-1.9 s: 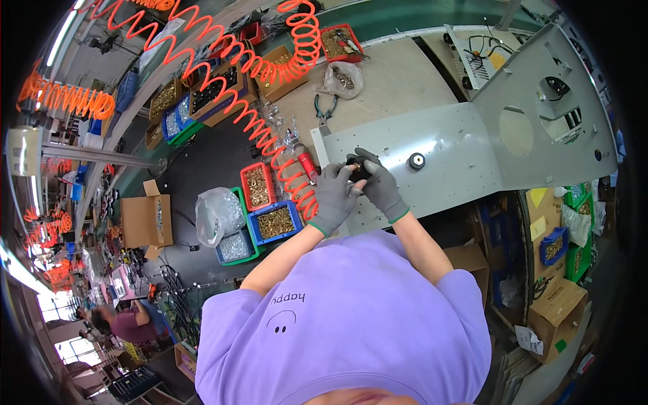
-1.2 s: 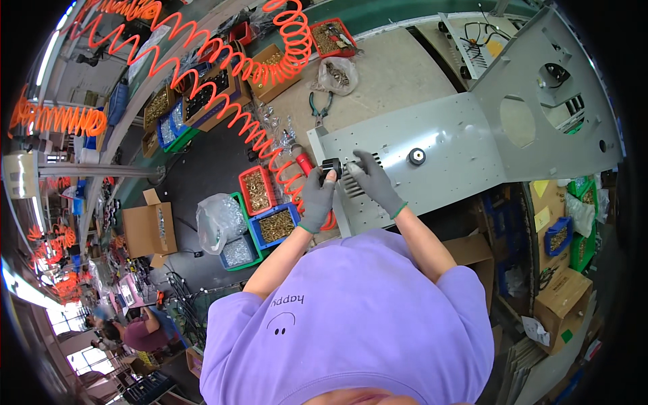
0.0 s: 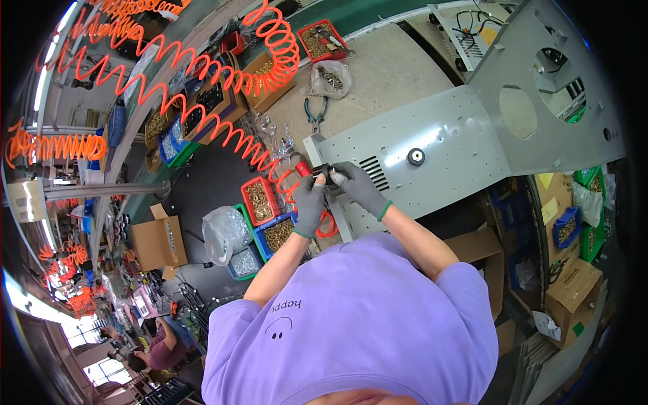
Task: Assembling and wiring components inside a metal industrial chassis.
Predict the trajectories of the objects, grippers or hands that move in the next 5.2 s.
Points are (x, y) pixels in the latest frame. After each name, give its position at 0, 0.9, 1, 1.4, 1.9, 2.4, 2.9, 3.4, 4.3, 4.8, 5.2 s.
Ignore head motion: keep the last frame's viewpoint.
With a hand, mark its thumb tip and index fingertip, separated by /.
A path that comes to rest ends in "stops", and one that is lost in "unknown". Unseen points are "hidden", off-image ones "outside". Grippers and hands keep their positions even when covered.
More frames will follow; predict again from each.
black round connector with brass core: (323, 174) (318, 157) (320, 155) (322, 154) (326, 149) stops
left hand: (321, 175)/(325, 177) (311, 157)/(309, 157) (311, 158)/(309, 157) (313, 162)/(318, 160) (318, 154)/(323, 161) (319, 156)/(321, 165) (322, 155)/(324, 161) stops
right hand: (333, 175)/(332, 166) (341, 173)/(345, 162) (340, 174)/(345, 163) (333, 184)/(335, 171) (329, 158)/(329, 141) (326, 153)/(326, 152) (330, 151)/(327, 151) (332, 152)/(328, 147) (329, 148)/(328, 146) (330, 145)/(336, 149) (340, 140)/(338, 138)

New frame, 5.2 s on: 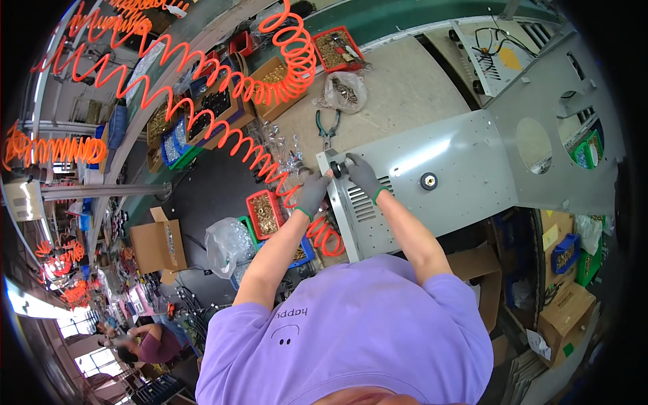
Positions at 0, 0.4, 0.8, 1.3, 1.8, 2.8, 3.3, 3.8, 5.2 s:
black round connector with brass core: (428, 181) (425, 181) (390, 180) (355, 196) (345, 201) (341, 202) (339, 201) (337, 202) (337, 221)
left hand: (329, 172)/(331, 175) (322, 201)/(337, 204) (337, 204)/(335, 194) (357, 206)/(347, 193) (345, 210)/(334, 198) (341, 210)/(330, 198) (341, 211)/(329, 199) (342, 213)/(329, 201) (341, 231)/(329, 224)
right hand: (348, 158)/(345, 155) (410, 182)/(418, 163) (401, 179)/(391, 172) (368, 192)/(358, 192) (360, 198)/(357, 192) (355, 194)/(353, 209) (350, 205)/(347, 196) (354, 199)/(347, 199) (352, 217)/(340, 214)

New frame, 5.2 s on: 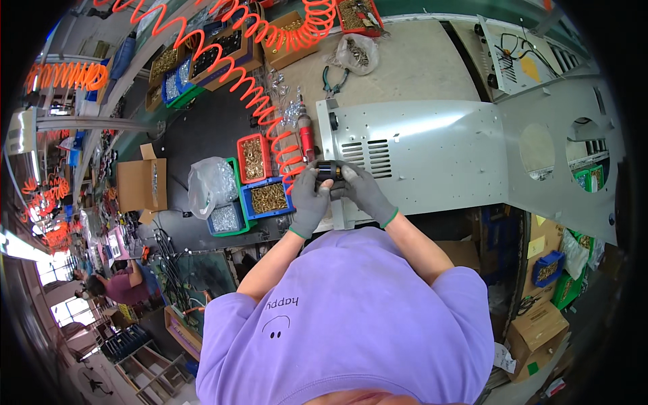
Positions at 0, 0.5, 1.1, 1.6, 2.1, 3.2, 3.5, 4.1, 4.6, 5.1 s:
black round connector with brass core: (328, 170) (312, 201) (351, 211) stops
left hand: (329, 182)/(318, 173) (311, 206)/(313, 209) (335, 219)/(336, 214) (345, 216)/(343, 216) stops
right hand: (344, 169)/(332, 165) (359, 185)/(353, 180) (360, 207)/(358, 197) (360, 209)/(359, 198) (353, 210)/(351, 206) (357, 214)/(354, 201) (358, 216)/(354, 206) (356, 209)/(355, 202) (354, 206)/(357, 210) (364, 203)/(361, 202)

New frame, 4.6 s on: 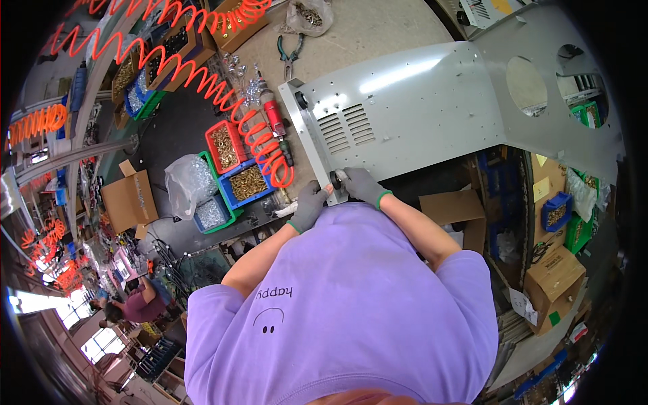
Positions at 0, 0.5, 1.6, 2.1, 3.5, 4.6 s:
gray bent metal chassis: (478, 95) (478, 95) (481, 96) (480, 96) (481, 85) (471, 83)
black round connector with brass core: (335, 179) (334, 180) (335, 179) (334, 180) (312, 159) hidden
black pneumatic ratchet wrench: hidden hidden hidden outside outside (309, 2)
left hand: (330, 187)/(326, 191) (330, 186)/(327, 190) (328, 185)/(324, 190) (328, 186)/(325, 191) (305, 140)/(306, 133) (254, 114)/(244, 102)
right hand: (337, 174)/(342, 177) (347, 168)/(345, 167) (336, 176)/(338, 175) (337, 178)/(337, 173) (555, 134)/(563, 131) outside

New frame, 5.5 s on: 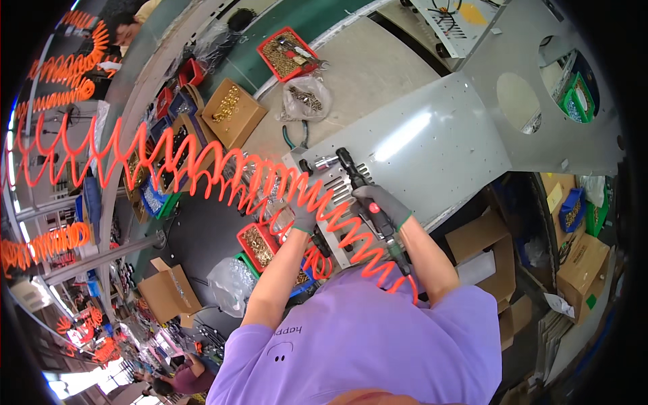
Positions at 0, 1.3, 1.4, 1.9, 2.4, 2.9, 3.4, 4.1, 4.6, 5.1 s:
black pneumatic ratchet wrench: (371, 205) (356, 207) (356, 207) (357, 208) (362, 199) (402, 276) (389, 281) (390, 277) (395, 265) (335, 57)
left hand: (317, 192)/(320, 186) (317, 190)/(315, 200) (313, 189)/(312, 199) (316, 190)/(315, 198) (308, 183)/(313, 188) (325, 199)/(313, 188) (330, 202)/(325, 191) (327, 201)/(325, 192) (327, 208)/(328, 205) (332, 196)/(323, 189)
right hand: (358, 192)/(356, 198) (342, 203)/(346, 198) (343, 203)/(347, 197) (344, 203)/(347, 198) (349, 196)/(353, 198) (387, 270)/(388, 269) (376, 275)/(378, 272) (379, 269)/(382, 269) (383, 265)/(376, 259) (313, 52)/(314, 52)

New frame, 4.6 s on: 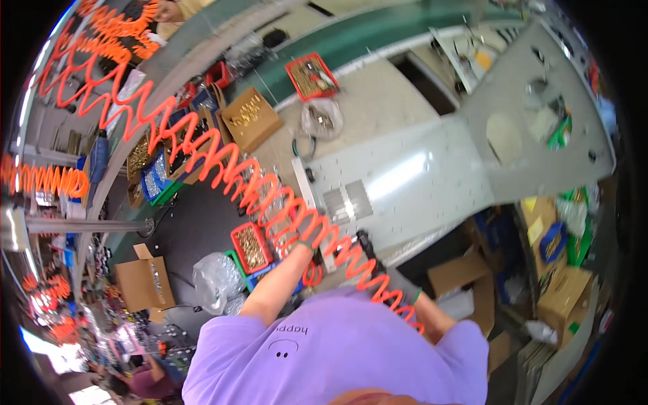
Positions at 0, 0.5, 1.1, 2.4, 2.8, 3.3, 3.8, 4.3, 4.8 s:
black pneumatic ratchet wrench: (383, 275) (351, 78) (239, 6) stops
small brass fitting: hidden hidden hidden hidden (248, 136) (303, 193) (320, 217) (324, 236) (325, 238)
left hand: (321, 223)/(322, 220) (328, 210)/(319, 205) (327, 210)/(316, 210) (317, 182)/(305, 169) (308, 183)/(295, 172) (299, 199)/(292, 190) (315, 223)/(311, 218) (320, 242)/(315, 235) (320, 244)/(316, 237)
right hand: (372, 276)/(365, 271) (340, 74)/(339, 75) (251, 7)/(249, 15) (243, 128)/(247, 122) (254, 134)/(259, 132) (311, 187)/(315, 194) (327, 212)/(323, 204) (333, 234)/(329, 224) (332, 239)/(329, 226)

